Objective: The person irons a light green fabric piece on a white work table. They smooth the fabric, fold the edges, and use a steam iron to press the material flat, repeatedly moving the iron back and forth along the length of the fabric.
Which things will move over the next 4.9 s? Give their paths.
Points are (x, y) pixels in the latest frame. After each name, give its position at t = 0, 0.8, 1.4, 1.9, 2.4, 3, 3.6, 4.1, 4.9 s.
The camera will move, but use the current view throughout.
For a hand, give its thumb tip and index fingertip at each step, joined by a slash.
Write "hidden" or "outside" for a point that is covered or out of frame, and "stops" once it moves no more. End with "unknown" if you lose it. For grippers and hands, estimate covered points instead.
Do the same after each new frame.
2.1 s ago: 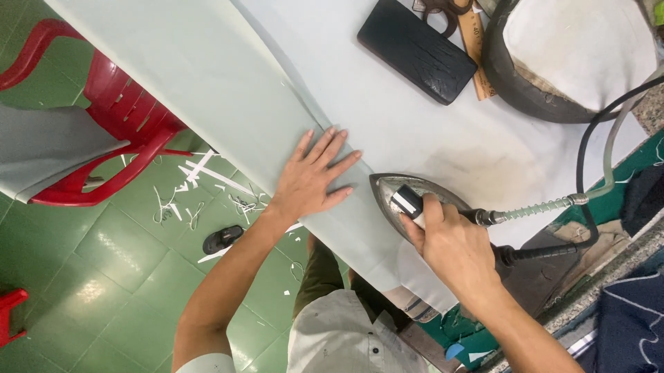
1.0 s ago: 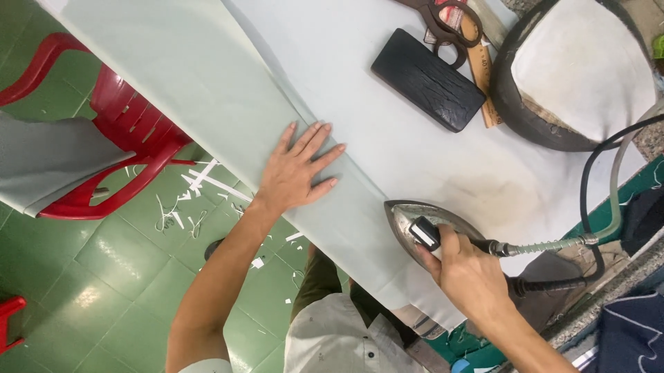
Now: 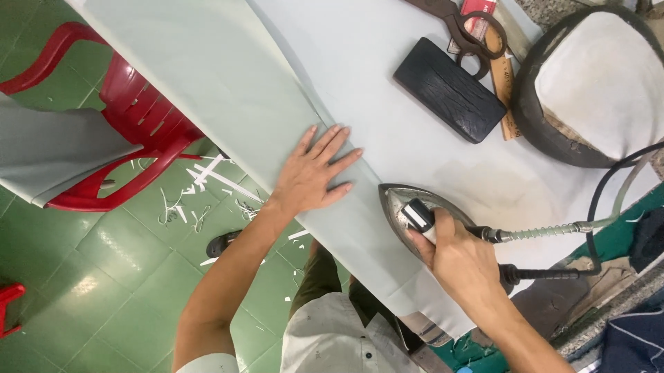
steam iron: (438, 230) (418, 209) (419, 209) (393, 175) (383, 162) (384, 170) stops
black rectangular pressing block: (449, 90) (449, 90) (449, 90) (449, 90) (449, 90) (449, 90) (457, 110) (481, 221) (423, 247)
left hand: (353, 183)/(362, 151) (311, 134)/(320, 102) (310, 132)/(320, 100) (312, 133)/(321, 101) (310, 134)/(315, 89) (308, 132)/(304, 84) stops
right hand: (411, 236)/(441, 212) (394, 211)/(417, 186) (391, 210)/(419, 185) (359, 174)/(391, 153) (347, 159)/(380, 137) (397, 246)/(412, 242) (447, 166)/(467, 141) (461, 241)/(493, 217) (413, 263)/(430, 245)

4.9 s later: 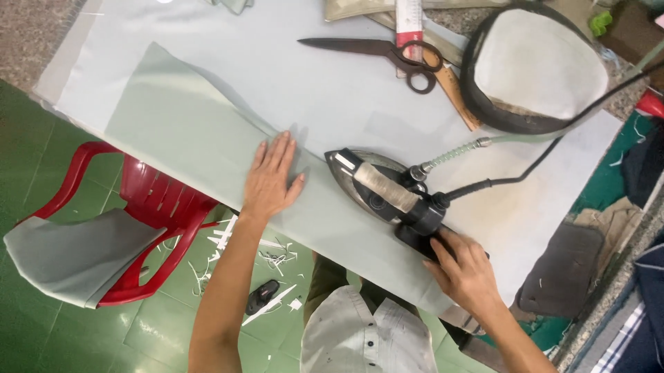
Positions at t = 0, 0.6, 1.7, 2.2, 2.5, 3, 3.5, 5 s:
steam iron: (380, 189) (380, 189) (363, 175) (365, 177) (366, 177) (352, 170) (323, 151) (294, 133)
left hand: (302, 174)/(293, 139) (286, 163)/(284, 133) (279, 159)/(279, 129) (253, 144)/(251, 113) (253, 142)/(252, 112) (252, 142)/(252, 112) (248, 140)/(247, 108) (221, 121)/(218, 90)
right hand: (427, 261)/(435, 241) (398, 229)/(394, 192) (334, 176)/(352, 155) (335, 181)/(352, 152) (336, 182)/(351, 152) (318, 174)/(339, 145) (286, 151)/(310, 131) (253, 126)/(281, 112)

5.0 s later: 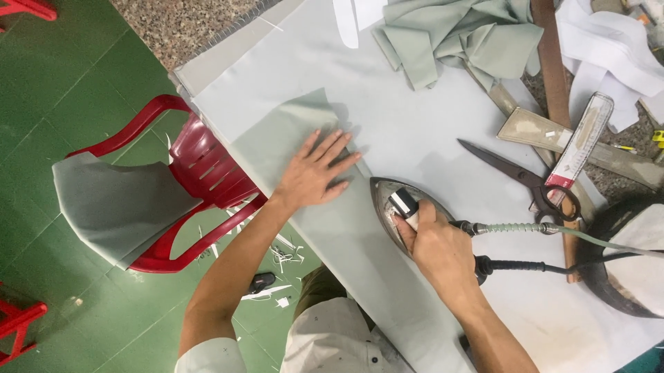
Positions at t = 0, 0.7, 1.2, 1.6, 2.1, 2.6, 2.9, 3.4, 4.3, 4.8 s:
steam iron: (418, 226) (420, 231) (418, 227) (417, 227) (420, 227) (423, 232) (414, 219) (398, 193) (387, 174) (379, 163)
left hand: (351, 183)/(363, 155) (331, 151)/(324, 141) (321, 92)/(319, 63) (336, 90)/(329, 54) (336, 162)/(347, 134) (335, 155)/(345, 126) (336, 154)/(346, 125) (326, 144)/(335, 113) stops
right hand: (398, 221)/(424, 214) (398, 223)/(425, 213) (400, 225)/(422, 206) (399, 229)/(420, 210) (403, 230)/(421, 207) (402, 239)/(428, 213) (394, 224)/(421, 202) (377, 192)/(405, 178) (365, 173)/(394, 157) (357, 159)/(386, 145)

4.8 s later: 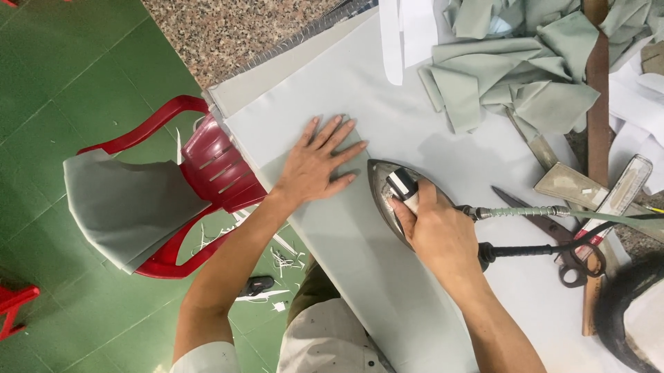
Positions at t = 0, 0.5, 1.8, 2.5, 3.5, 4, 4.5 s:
steam iron: (415, 208) (415, 210) (410, 201) (410, 201) (383, 159) (384, 178) (388, 175)
black rectangular pressing block: outside outside outside outside outside (459, 335) (440, 289)
left hand: (357, 175)/(368, 144) (374, 183)/(388, 151) (351, 164)/(363, 132) (347, 156)/(357, 122) (352, 204)/(356, 180) outside (422, 314)/(460, 294)
right hand: (394, 203)/(423, 189) (393, 204)/(422, 189) (389, 197)/(417, 181) (389, 198)/(417, 181) (363, 142)/(394, 141) (367, 152)/(383, 140) (362, 150)/(392, 145)

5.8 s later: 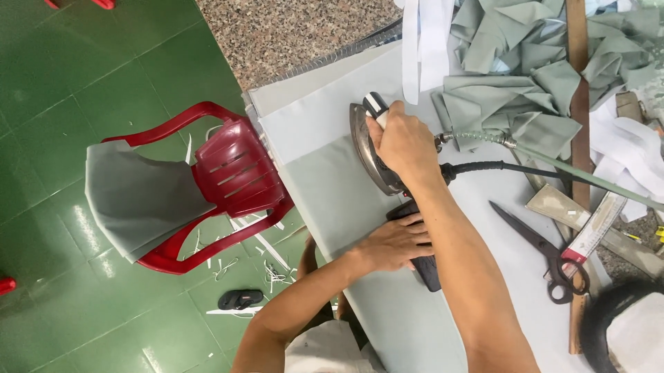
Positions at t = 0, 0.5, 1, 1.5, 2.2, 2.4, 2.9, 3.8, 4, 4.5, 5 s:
steam iron: (388, 148) (385, 144) (389, 145) (396, 165) (469, 344) outside outside outside outside outside outside
black rectangular pressing block: (421, 247) (421, 246) (383, 241) (324, 119) (429, 250) (451, 293) (469, 339) outside (461, 352) (515, 256) (536, 243)
left hand: (415, 269)/(447, 251) (414, 269)/(448, 252) (379, 269)/(401, 247) (322, 142)/(315, 106) (399, 255)/(448, 256) (419, 295)/(467, 297) (441, 340)/(484, 344) outside (449, 361)/(482, 356) (497, 273)/(539, 262) (504, 351)/(532, 334)
right hand: (367, 120)/(392, 124) (366, 113)/(391, 121) (368, 112)/(393, 121) (374, 143)/(397, 145) (458, 348)/(475, 343) outside outside outside outside outside outside

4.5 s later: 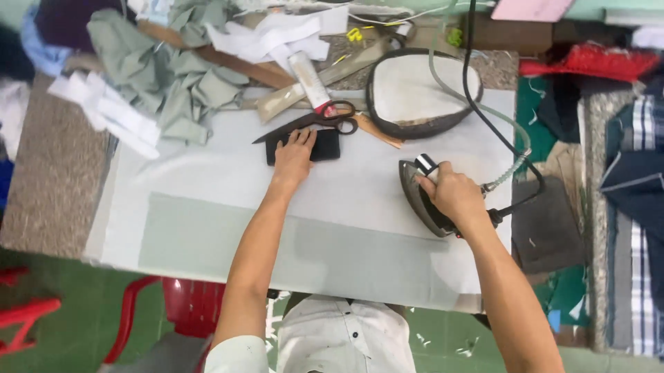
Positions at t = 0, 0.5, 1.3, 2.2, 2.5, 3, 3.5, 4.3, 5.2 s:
steam iron: (436, 198) (465, 175) (469, 174) (469, 174) (469, 174) (469, 174) (469, 174) (460, 202) (464, 180)
light green fabric piece: (301, 254) (301, 254) (301, 254) (308, 249) (302, 258) (297, 258) (299, 261) (278, 261) (278, 261)
black rectangular pressing block: (303, 146) (304, 128) stops
left hand: (310, 165)/(315, 132) (344, 199)/(338, 172) (316, 253)/(310, 223) (204, 212)/(198, 211) (183, 219)/(184, 218) (149, 224)/(156, 213) (176, 227)/(177, 215) (411, 294)/(402, 267) (417, 280)/(404, 252)
right hand: (419, 180)/(443, 179) (458, 145)/(480, 152) (347, 245)/(359, 222) (333, 228)/(333, 217) (356, 239)/(357, 239) (437, 277)/(431, 254) (479, 216)/(481, 206) (457, 196)/(466, 174) outside/(470, 371)

